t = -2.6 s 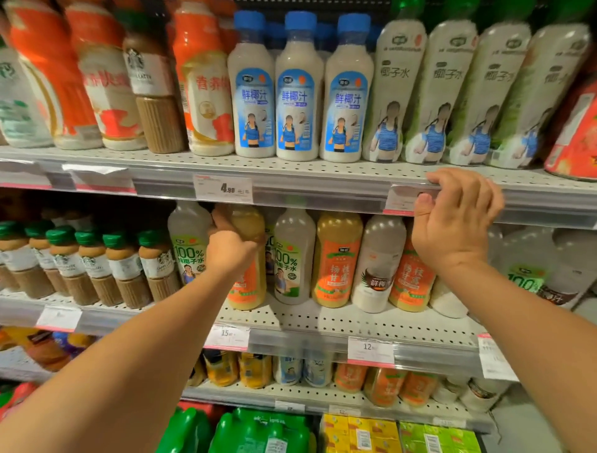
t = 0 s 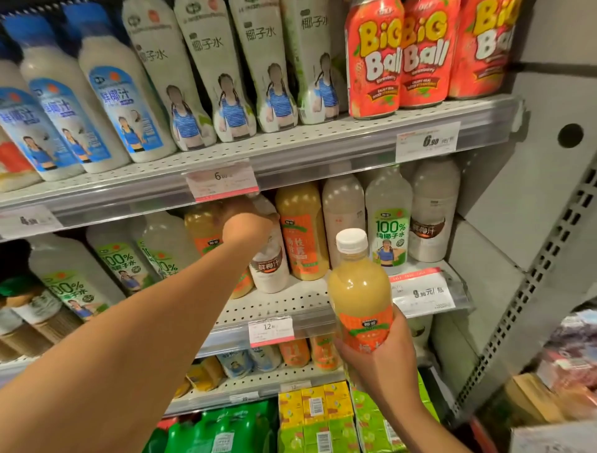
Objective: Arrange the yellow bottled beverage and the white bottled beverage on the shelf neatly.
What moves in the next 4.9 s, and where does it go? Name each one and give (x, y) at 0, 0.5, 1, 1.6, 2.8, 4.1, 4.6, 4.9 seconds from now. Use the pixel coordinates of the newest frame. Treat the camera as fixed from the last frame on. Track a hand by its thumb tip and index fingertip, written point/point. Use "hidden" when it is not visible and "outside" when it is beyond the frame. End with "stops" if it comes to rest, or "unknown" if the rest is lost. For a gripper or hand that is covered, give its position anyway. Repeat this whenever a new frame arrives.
yellow juice bottle with orange label: (360, 297) (321, 284) (261, 262) (257, 251) (259, 240) (253, 222) stops
white bottle with white cap and brown label: (268, 248) (251, 257) (171, 296) (144, 291) (148, 287) outside (587, 349) (574, 314)
left hand: (268, 219)/(260, 230) (263, 238)/(231, 223) (184, 270)/(152, 243) (165, 270)/(130, 243) (167, 270)/(137, 242) (495, 425)/(424, 348) (415, 227)/(387, 200) (410, 186)/(393, 195)
right hand: (333, 343)/(375, 304) (303, 332)/(346, 285) (247, 301)/(289, 260) (253, 298)/(292, 265) (263, 282)/(286, 272) outside/(453, 377) (507, 382)/(565, 321) (504, 352)/(546, 293)

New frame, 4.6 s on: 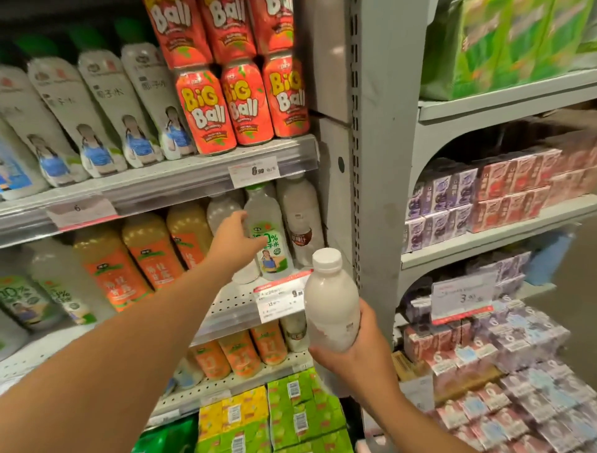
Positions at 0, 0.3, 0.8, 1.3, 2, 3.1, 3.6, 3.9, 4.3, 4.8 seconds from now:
white bottle with white cap and brown label: (331, 313) (335, 293) (332, 285) (301, 263) (261, 239) (270, 233) (271, 229) (270, 235) stops
green-capped 100% coconut water bottle: (268, 234) (268, 234) (270, 234) (247, 251) (156, 279) (156, 274) (158, 273) (159, 272) (146, 274) (41, 319)
left hand: (267, 238)/(249, 218) (271, 204)/(257, 212) (274, 198)/(253, 194) (251, 231)/(236, 219) (154, 242)/(141, 239) (153, 240)/(145, 239) (152, 240)/(144, 240) (155, 237)/(142, 248) (136, 275)/(125, 246) outside
right hand: (308, 349)/(348, 298) (314, 328)/(346, 279) (310, 320)/(346, 273) (284, 299)/(313, 253) (246, 261)/(268, 222) (258, 262)/(286, 243) (263, 265)/(291, 248) (174, 308)/(190, 269) (143, 302)/(165, 283) (32, 345)/(67, 322)

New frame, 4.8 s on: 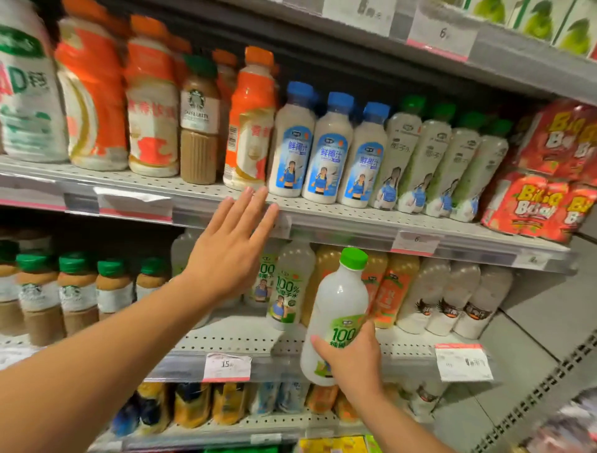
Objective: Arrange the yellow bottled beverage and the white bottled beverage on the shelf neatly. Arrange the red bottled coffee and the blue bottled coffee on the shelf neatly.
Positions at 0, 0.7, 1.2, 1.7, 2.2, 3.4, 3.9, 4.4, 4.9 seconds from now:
green-capped 100% coconut water bottle: (336, 318) (216, 290) (234, 281) (225, 277) (244, 239) (244, 239) (244, 239) (244, 239) hidden
left hand: (246, 252)/(269, 205) (247, 195)/(228, 202) (247, 193)/(227, 199) (246, 193)/(228, 198) (250, 195)/(227, 203) (191, 2)/outside (257, 15)/outside (115, 14)/outside (52, 1)/outside
right hand: (311, 338)/(347, 327) (226, 326)/(266, 312) (229, 342)/(257, 314) (230, 325)/(250, 305) (277, 276)/(272, 265) outside (341, 8)/outside (337, 29)/outside (281, 18)/outside

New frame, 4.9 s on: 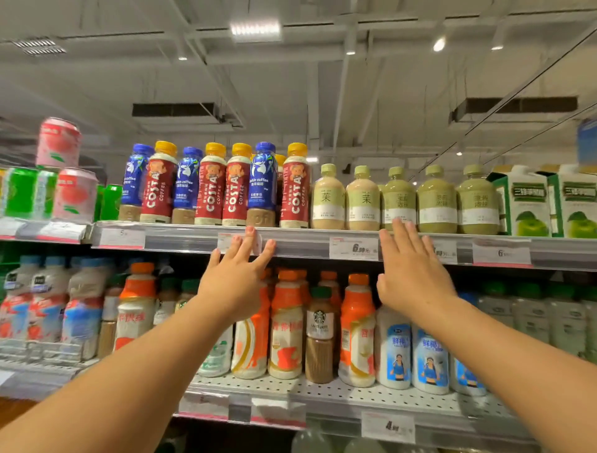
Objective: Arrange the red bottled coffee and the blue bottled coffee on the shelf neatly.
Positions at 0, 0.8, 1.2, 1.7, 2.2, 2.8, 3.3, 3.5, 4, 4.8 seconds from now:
red Costa coffee bottle: (160, 183) (160, 183) (160, 183) (160, 183) (151, 184) (26, 212) (4, 234) (21, 237) (35, 239) (125, 231)
blue Luckin coffee bottle: (262, 185) (262, 185) (262, 185) (262, 185) (250, 182) (140, 168) (161, 185) (157, 185) (158, 188) (151, 183)
left hand: (251, 286)/(274, 235) (182, 263)/(189, 213) (182, 236)/(190, 219) (172, 165)/(164, 129) (173, 163)/(165, 127) (64, 186)/(48, 144) (45, 208)/(32, 165) (61, 210)/(51, 168) (76, 213)/(65, 172) (163, 208)/(155, 170)
right hand: (379, 269)/(387, 219) (253, 243)/(279, 220) (262, 198)/(275, 199) (245, 162)/(266, 130) (230, 160)/(247, 137) (123, 141)/(138, 121) (140, 157)/(167, 139) (146, 189)/(165, 134) (150, 198)/(166, 140) (116, 243)/(155, 189)

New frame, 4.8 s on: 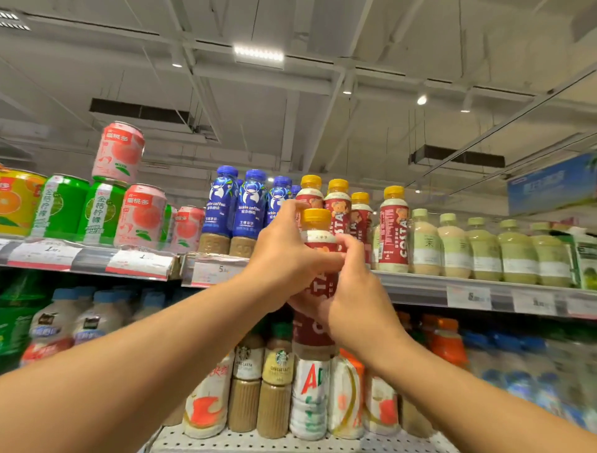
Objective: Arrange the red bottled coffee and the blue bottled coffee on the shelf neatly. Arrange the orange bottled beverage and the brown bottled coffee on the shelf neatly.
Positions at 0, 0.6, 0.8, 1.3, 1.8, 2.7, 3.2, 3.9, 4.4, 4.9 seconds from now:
red Costa coffee bottle: (316, 283) (374, 216) (369, 221) stops
orange and white drink bottle: (209, 397) (209, 397) (209, 397) (209, 397) (209, 397) (209, 397) (209, 397) (211, 372) outside outside
left hand: (351, 258)/(320, 210) (270, 286)/(275, 266) (269, 276)/(277, 260) (265, 280)/(273, 269) (270, 278)/(278, 267) (249, 313)/(268, 278) (224, 333)/(220, 297) (236, 348)/(226, 317) (359, 451)/(340, 407) (513, 442)/(480, 418)
right hand: (285, 294)/(329, 233) (358, 218)/(391, 183) (352, 223)/(386, 191) (352, 241)/(385, 200) (358, 246)/(379, 232) (337, 284)/(344, 260) (335, 288)/(346, 263) (331, 294)/(346, 263) outside outside

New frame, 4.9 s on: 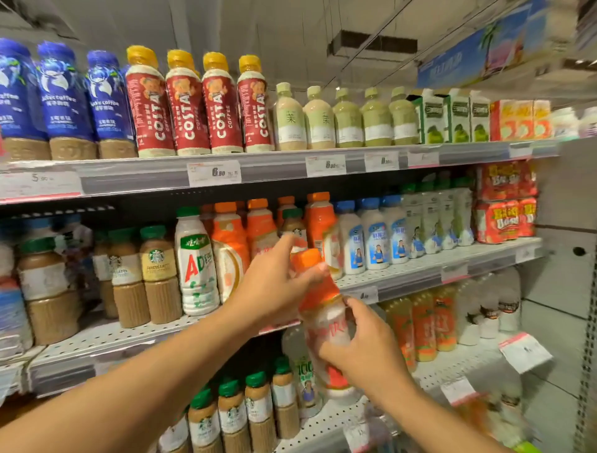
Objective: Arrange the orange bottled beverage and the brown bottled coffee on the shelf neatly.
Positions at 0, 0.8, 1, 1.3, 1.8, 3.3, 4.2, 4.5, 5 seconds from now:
orange and white drink bottle: (324, 322) (364, 263) (354, 249) (330, 246) (304, 246) (295, 240) stops
brown Starbucks latte bottle: (295, 234) (303, 248) (307, 247) (288, 246) (227, 269) (191, 288) (76, 291) (74, 287) (65, 261)
left hand: (327, 261)/(311, 253) (309, 229)/(295, 208) (313, 229)/(300, 209) (292, 218)/(279, 195) (236, 241)/(222, 218) (204, 268)/(181, 225) (96, 274)/(51, 229) (99, 321)/(55, 283) (116, 274)/(104, 226)
right hand: (315, 346)/(328, 316) (350, 279)/(364, 253) (343, 264)/(356, 240) (317, 260)/(333, 239) (290, 259)/(316, 234) (290, 285)/(288, 278) (221, 330)/(232, 321) (220, 327)/(230, 319) (227, 277)/(232, 285)

